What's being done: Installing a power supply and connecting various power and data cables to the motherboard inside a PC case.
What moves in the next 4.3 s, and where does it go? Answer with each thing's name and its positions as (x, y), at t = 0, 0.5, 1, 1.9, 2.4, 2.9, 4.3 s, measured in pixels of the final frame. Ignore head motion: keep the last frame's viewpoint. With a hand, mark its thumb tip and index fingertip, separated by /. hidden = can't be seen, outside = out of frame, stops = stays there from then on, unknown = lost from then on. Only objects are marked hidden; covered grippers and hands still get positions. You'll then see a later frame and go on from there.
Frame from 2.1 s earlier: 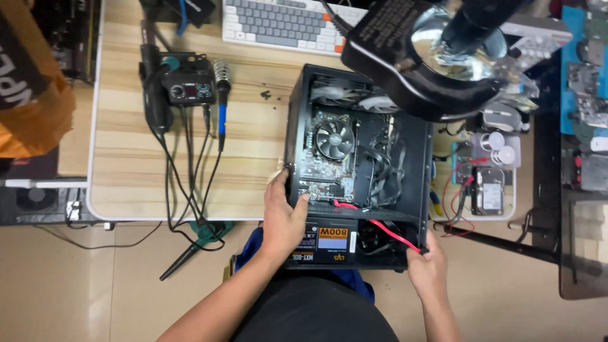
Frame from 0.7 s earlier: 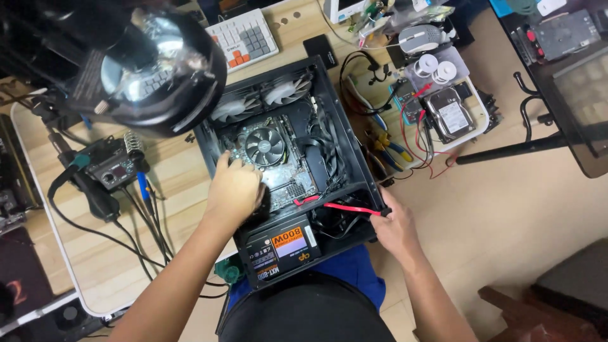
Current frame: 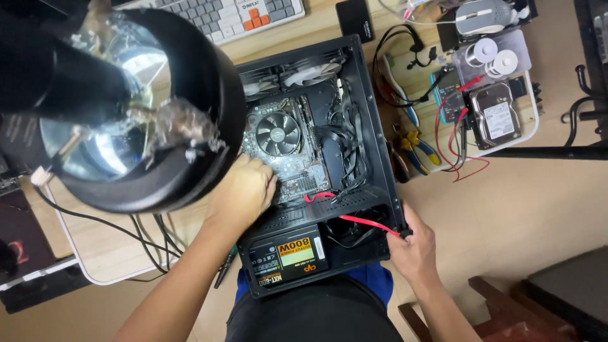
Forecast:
open black PC case: (302, 166) (291, 167) (302, 166) (310, 161) (315, 159) (309, 162) (299, 165)
black power cable with Molex connector: (344, 128) (344, 128) (344, 128) (344, 128) (344, 128) (344, 128) (340, 111)
left hand: (275, 180)/(264, 183) (271, 175)/(261, 183) (271, 177)/(260, 184) (277, 175)/(267, 173) (198, 165)/(202, 163) (233, 236)/(239, 223) (338, 114)/(330, 86)

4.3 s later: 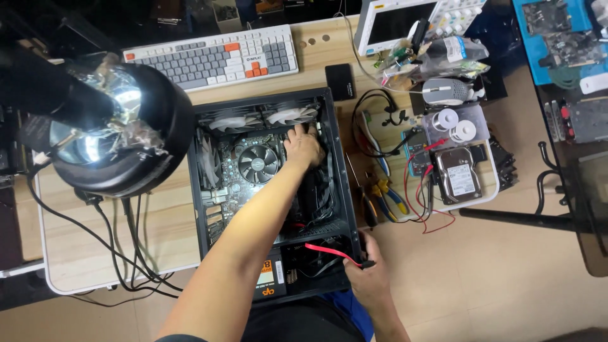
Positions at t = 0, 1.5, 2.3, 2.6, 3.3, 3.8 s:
open black PC case: (274, 195) (274, 197) (272, 197) (270, 197) (259, 200) (259, 200)
black power cable with Molex connector: (317, 152) (308, 137) (302, 140) (303, 140) (303, 155) (305, 166)
thin black fan cable with plug: hidden (302, 131) (293, 130) (294, 129) (299, 148) (304, 157)
left hand: (316, 154)/(313, 130) (304, 130)/(307, 124) (294, 140)/(292, 130) (297, 129)/(295, 126) (303, 152)/(303, 139) (303, 155)/(306, 149)
right hand: (345, 256)/(349, 231) (345, 256)/(346, 233) (343, 256)/(346, 232) (342, 256)/(346, 232) (359, 236)/(372, 208) (307, 169)/(312, 161)

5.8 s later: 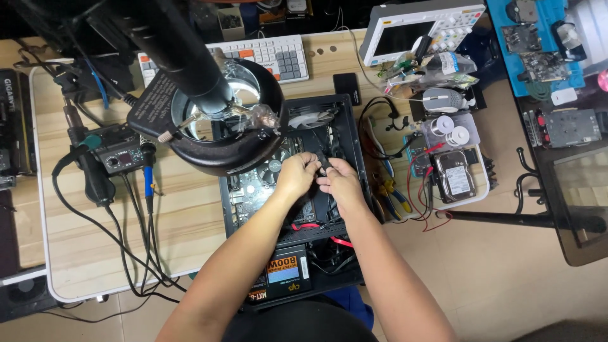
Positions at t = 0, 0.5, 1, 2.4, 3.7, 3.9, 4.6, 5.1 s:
left hand: (318, 161)/(319, 163) (316, 158)/(319, 160) (315, 158)/(318, 156) (314, 152)/(316, 151) (320, 164)/(323, 164) (321, 166)/(324, 166) (319, 171)/(323, 169) (315, 159)/(322, 157)

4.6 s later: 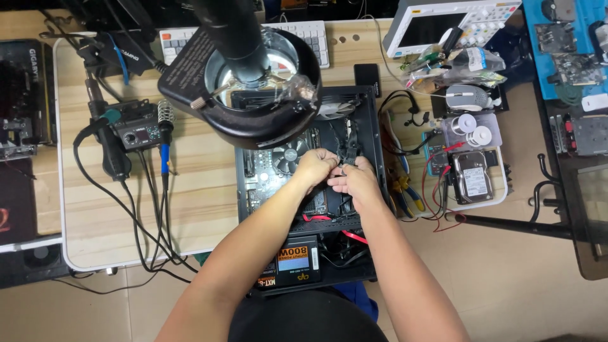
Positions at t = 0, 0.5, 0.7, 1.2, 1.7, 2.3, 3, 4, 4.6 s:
thin black fan cable with plug: (337, 161) (335, 148) (334, 148) (335, 152) (336, 154) (337, 155) (333, 156) stops
left hand: (333, 162)/(337, 160) (330, 149)/(337, 147) (329, 147)/(336, 147) (331, 147)/(336, 148) (334, 149)/(338, 150) (337, 156)/(336, 145) (334, 157)/(333, 147) (332, 156)/(330, 147) (333, 147)/(335, 141)

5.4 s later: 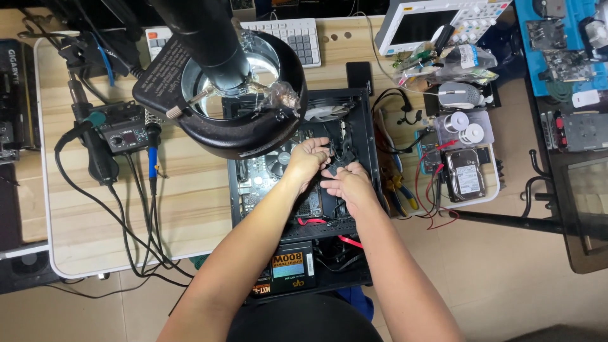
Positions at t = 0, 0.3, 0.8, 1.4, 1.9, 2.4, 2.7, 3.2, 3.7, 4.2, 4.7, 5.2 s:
black power cable with Molex connector: (335, 166) (334, 165) (336, 162) (336, 163) (336, 163) (349, 156) (352, 147) (346, 139) (345, 133) (349, 132) (346, 128) (346, 136)
thin black fan cable with plug: (327, 156) (326, 155) (327, 162) (329, 162) (326, 163) (315, 155) (318, 155) (335, 137) (335, 128) (340, 135) (339, 126) hidden
left hand: (328, 154)/(327, 141) (324, 149)/(329, 145) (327, 167)/(330, 170) (330, 161)/(331, 170) (325, 166)/(329, 174) (311, 153)/(317, 155) (328, 155)/(327, 155) (340, 141)/(340, 136) (337, 128)/(343, 125) (351, 131)/(346, 125) (349, 120)/(347, 132) (352, 116)/(337, 131)
right hand: (339, 167)/(339, 166) (338, 166)/(339, 164) (337, 162)/(337, 165) (338, 157)/(334, 166) (344, 153)/(338, 159) (344, 158)/(344, 155) (347, 152)/(344, 153) (344, 149)/(349, 139) (350, 211)/(344, 195) (366, 220)/(359, 211) stops

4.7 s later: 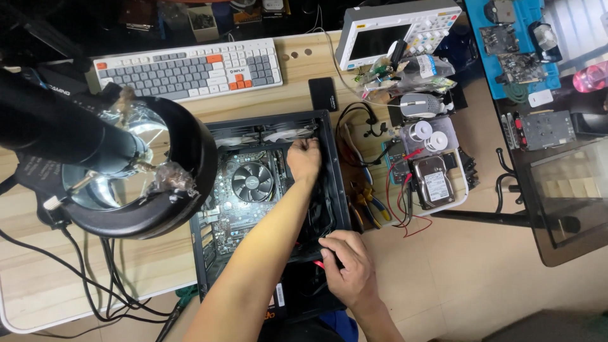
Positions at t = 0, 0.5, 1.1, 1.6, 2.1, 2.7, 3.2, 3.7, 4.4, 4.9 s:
red SATA cable: (319, 263) (319, 263) (319, 263) (317, 286) (277, 300) (282, 288) (286, 289) (288, 293) (298, 293) (305, 284)
black power cable with Molex connector: (312, 145) (313, 155) (315, 167) stops
flat black power supply cable: (307, 286) (307, 286) (307, 286) (307, 286) (307, 286) (306, 274) (310, 297) (318, 303) (344, 279) (339, 278)
left hand: (314, 137)/(314, 150) (315, 135)/(304, 149) (281, 199)/(286, 191) (293, 319)/(306, 300) outside outside/(286, 326) (311, 326)/(301, 298) (303, 314)/(290, 318) (307, 324)/(303, 309) (344, 311)/(328, 294)
right hand: (327, 249)/(321, 242) (328, 246)/(321, 240) (383, 280)/(378, 267) (361, 317)/(358, 308) (317, 333)/(314, 316) (334, 275)/(311, 259) (312, 303)/(287, 279) (325, 326)/(307, 296) (345, 260)/(335, 256) (341, 252)/(327, 243)

